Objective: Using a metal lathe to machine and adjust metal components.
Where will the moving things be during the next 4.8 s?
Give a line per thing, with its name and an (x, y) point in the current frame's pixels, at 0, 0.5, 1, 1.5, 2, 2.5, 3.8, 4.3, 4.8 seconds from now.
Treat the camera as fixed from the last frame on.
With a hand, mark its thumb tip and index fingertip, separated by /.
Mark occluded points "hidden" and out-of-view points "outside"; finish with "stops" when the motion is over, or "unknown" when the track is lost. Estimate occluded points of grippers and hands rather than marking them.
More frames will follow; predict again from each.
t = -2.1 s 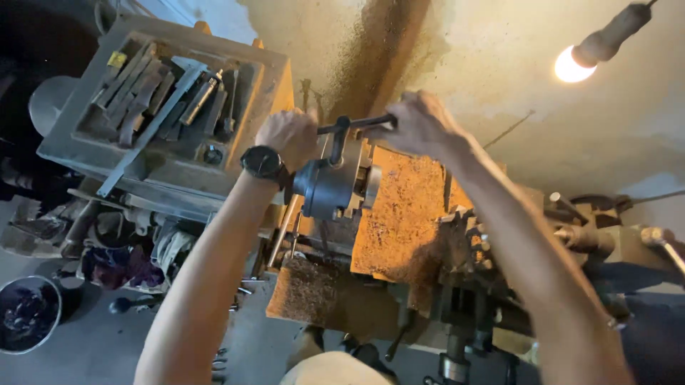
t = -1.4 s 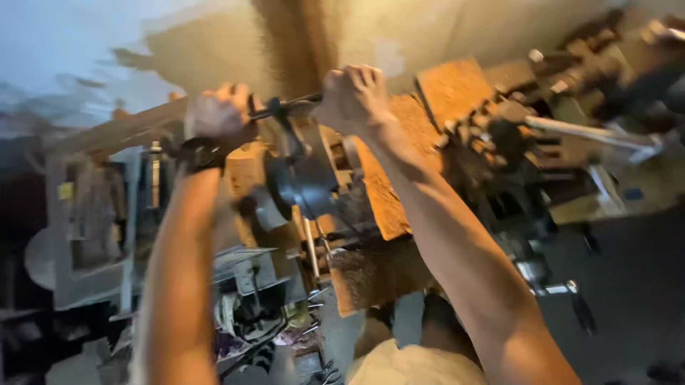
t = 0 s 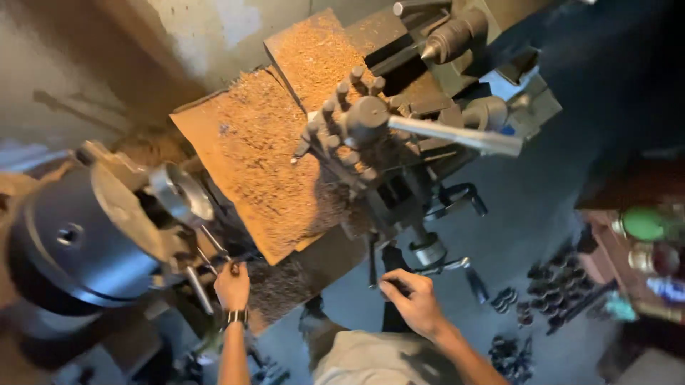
T-handle chuck key: (214, 244) (275, 184) (275, 184) (275, 184) (275, 184) (275, 184) hidden hidden hidden
chrome cross-slide crank: (452, 266) (431, 248) (413, 232) (425, 242) (455, 243) (463, 241) (476, 261) (458, 267) (433, 286)
black carriage handwheel: (452, 201) (452, 201) (452, 201) (452, 201) (452, 201) (452, 201) (452, 201) (494, 199) (495, 189)
small black switch lever: (122, 288) (122, 288) (147, 278) (146, 262) stops
lathe carriage with tool post: (359, 134) (359, 134) (359, 134) (359, 134) (359, 134) (359, 134) (359, 134) (380, 93) (345, 96)
left hand: (241, 262)/(236, 260) (155, 300)/(130, 318) (172, 277)/(170, 297) (407, 256)/(399, 256) (444, 240)/(437, 240) (444, 231)/(436, 230) (486, 265)/(445, 260) (498, 273)/(436, 264) (431, 289)/(428, 289)
right hand: (379, 289)/(378, 285) (401, 237)/(398, 235) (414, 233)/(411, 233) (420, 227)/(416, 228) (430, 221)/(426, 223) (432, 216)/(429, 218) (494, 221)/(491, 230) (486, 225)/(484, 234) (479, 232)/(471, 239)

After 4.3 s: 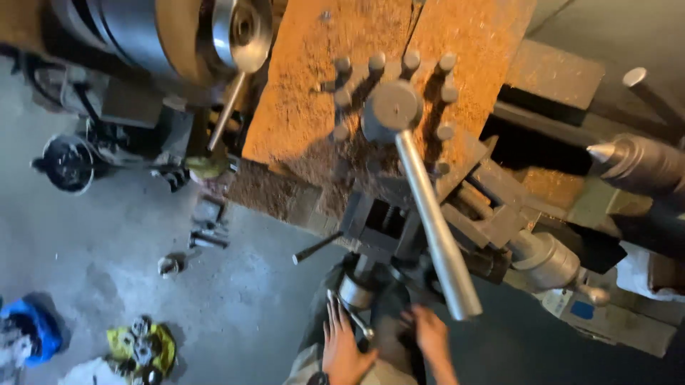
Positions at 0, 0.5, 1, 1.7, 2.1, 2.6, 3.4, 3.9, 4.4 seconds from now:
chrome cross-slide crank: (351, 315) (335, 310) (332, 296) (302, 290) (287, 281) (288, 265) (320, 257) (315, 254) (311, 251)
black carriage handwheel: (420, 287) (424, 279) (410, 264) (375, 253) (388, 258) (381, 240) (381, 242) (381, 241) (379, 235)
lathe carriage with tool post: (392, 115) (347, 91) (356, 96) (328, 96) (335, 94) (314, 72) (311, 64) (309, 59) (302, 54)
left hand: (377, 347)/(335, 299) (327, 312)/(325, 310) (323, 308)/(314, 298) (341, 309)/(338, 303) (298, 282)/(307, 275) (306, 276)/(303, 252) (313, 267)/(292, 251) (309, 261)/(291, 256) (305, 259)/(289, 255)
right hand: (417, 299)/(411, 304) (402, 300)/(393, 300) (405, 284)/(398, 288) (367, 288)/(367, 286) (408, 284)/(415, 285) (404, 261)/(398, 266) (405, 252)/(401, 257) (409, 253)/(404, 258) (409, 251)/(407, 251)

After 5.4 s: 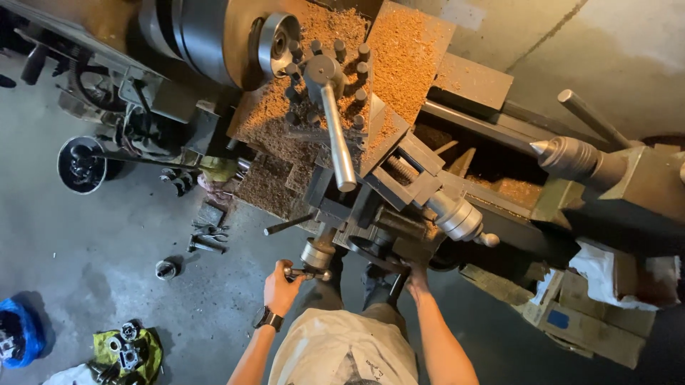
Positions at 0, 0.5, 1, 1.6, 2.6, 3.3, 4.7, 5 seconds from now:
round lathe chuck: (219, 37) (219, 37) (219, 37) (219, 37) (219, 37) (149, 14) (216, 32) (216, 36)
chrome cross-slide crank: (308, 274) (289, 273) stops
black carriage handwheel: (379, 255) (384, 253) hidden hidden hidden hidden hidden (350, 218)
small black switch lever: (142, 98) (142, 98) (65, 104) outside stops
lathe carriage with tool post: (323, 83) (333, 77) (235, 55) (235, 55) (235, 55) (235, 55) (235, 55) (318, 79)
left hand: (303, 275)/(289, 265) (279, 257)/(262, 245) (110, 118)/(88, 114) (118, 142)/(107, 132) (223, 159)/(218, 144) (153, 71)/(111, 26) outside outside
right hand: (406, 258)/(404, 252) (420, 257)/(421, 258) (310, 218)/(311, 195) (289, 159)/(280, 123) (276, 158)/(275, 130) (275, 144)/(273, 124) (375, 209)/(385, 197) (383, 212)/(382, 196)

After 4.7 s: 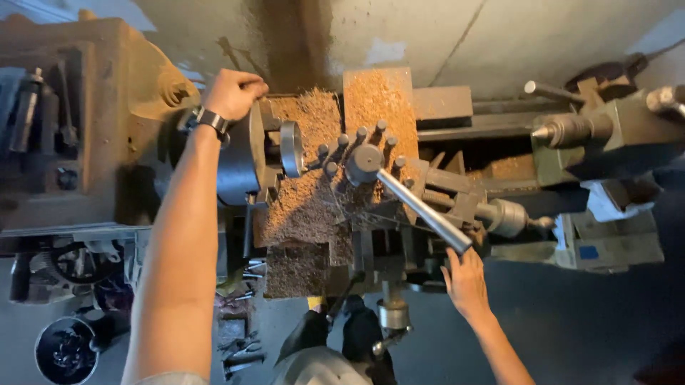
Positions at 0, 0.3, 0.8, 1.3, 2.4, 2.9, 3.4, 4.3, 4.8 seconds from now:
round lathe chuck: (241, 152) (240, 153) (226, 144) (258, 170) (241, 185) (254, 96) stops
hollow metal cylinder: hidden hidden (455, 293) (279, 192) (210, 190) (323, 273) (345, 290) (350, 283) (351, 276)
black carriage handwheel: hidden (431, 288) (495, 258) stops
small black switch lever: (91, 294) (91, 294) (91, 294) (91, 294) (91, 294) (91, 294) (174, 261) (147, 277) (147, 277)
lathe carriage with tool post: (364, 167) (360, 169) (411, 115) stops
left hand: (265, 87)/(260, 81) (267, 90)/(263, 85) (247, 131)/(245, 121) (243, 199)/(258, 186) (243, 220)/(262, 207) (206, 234)/(188, 238) (168, 258)/(168, 281) (223, 254)/(212, 245) (252, 221)/(228, 205)
right hand: (446, 264)/(452, 248) (450, 260)/(442, 244) (444, 311)/(448, 293) (240, 198)/(258, 185) (174, 209)/(183, 193) (296, 286)/(305, 274) (318, 318)/(327, 295) (326, 309)/(329, 290) (325, 301)/(331, 286)

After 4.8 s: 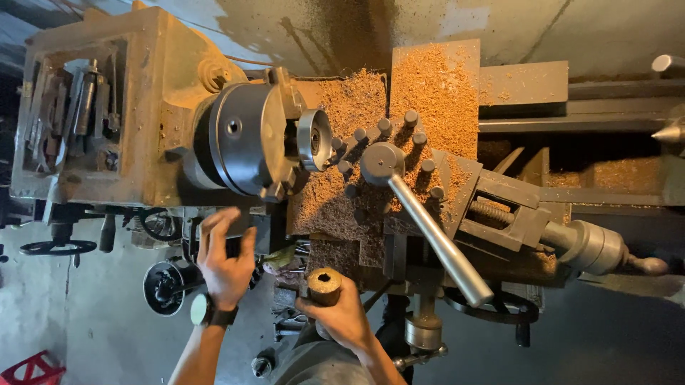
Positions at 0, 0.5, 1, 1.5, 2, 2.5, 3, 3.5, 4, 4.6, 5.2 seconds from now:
round lathe chuck: (252, 137) (256, 137) (259, 138) (190, 180) stops
hollow metal cylinder: (324, 290) (320, 288) (310, 288) (292, 177) (299, 167) (285, 157) (268, 164) (296, 277) (295, 309) (300, 318) (304, 320)
small black switch lever: (193, 235) (193, 235) (193, 235) (193, 235) (193, 235) (193, 235) (193, 235) (193, 227) (192, 220) stops
left hand: (252, 227)/(235, 212) (294, 192)/(256, 144) (295, 170)/(281, 103) (323, 249)/(321, 237) (331, 237)/(344, 232) (329, 231)/(343, 229) (310, 224)/(327, 217) (197, 227)/(184, 231) (195, 209)/(191, 229) (198, 225)/(195, 209) (198, 222)/(175, 214)
right hand: (297, 304)/(305, 293) (295, 305)/(302, 291) (289, 302)/(298, 288) (265, 204)/(283, 175) (277, 188)/(316, 157) (265, 181)/(296, 146) (246, 188)/(266, 164) (289, 261)/(287, 266) (284, 292)/(282, 283) (284, 308)/(282, 290) (287, 306)/(286, 293)

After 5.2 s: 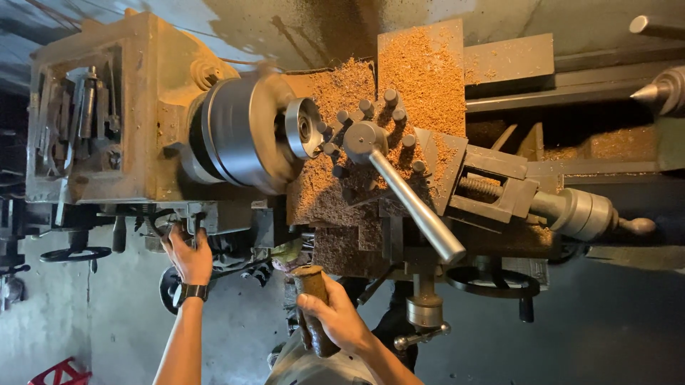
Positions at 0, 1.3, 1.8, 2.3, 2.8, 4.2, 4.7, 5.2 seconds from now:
round lathe chuck: (246, 130) (241, 128) (239, 141) (235, 152) stops
hollow metal cylinder: (316, 310) (315, 300) (320, 302) (239, 183) (272, 150) (264, 229) (321, 298) (331, 302)
small black switch lever: (197, 229) (176, 236) (176, 236) (176, 236) (176, 236) (176, 236) (184, 229) (179, 236)
left hand: (203, 231)/(179, 224) (269, 200)/(223, 160) (267, 178)/(241, 126) (303, 228)/(305, 221) (317, 215)/(322, 216) (296, 243)/(295, 224) (191, 231)/(173, 225) (190, 226)/(187, 239)
right hand: (299, 297)/(296, 287) (298, 294)/(297, 275) (292, 312)/(301, 280) (223, 191)/(242, 164) (257, 164)/(271, 139) (245, 238)/(262, 211) (320, 279)/(318, 278) (319, 287)/(319, 277)

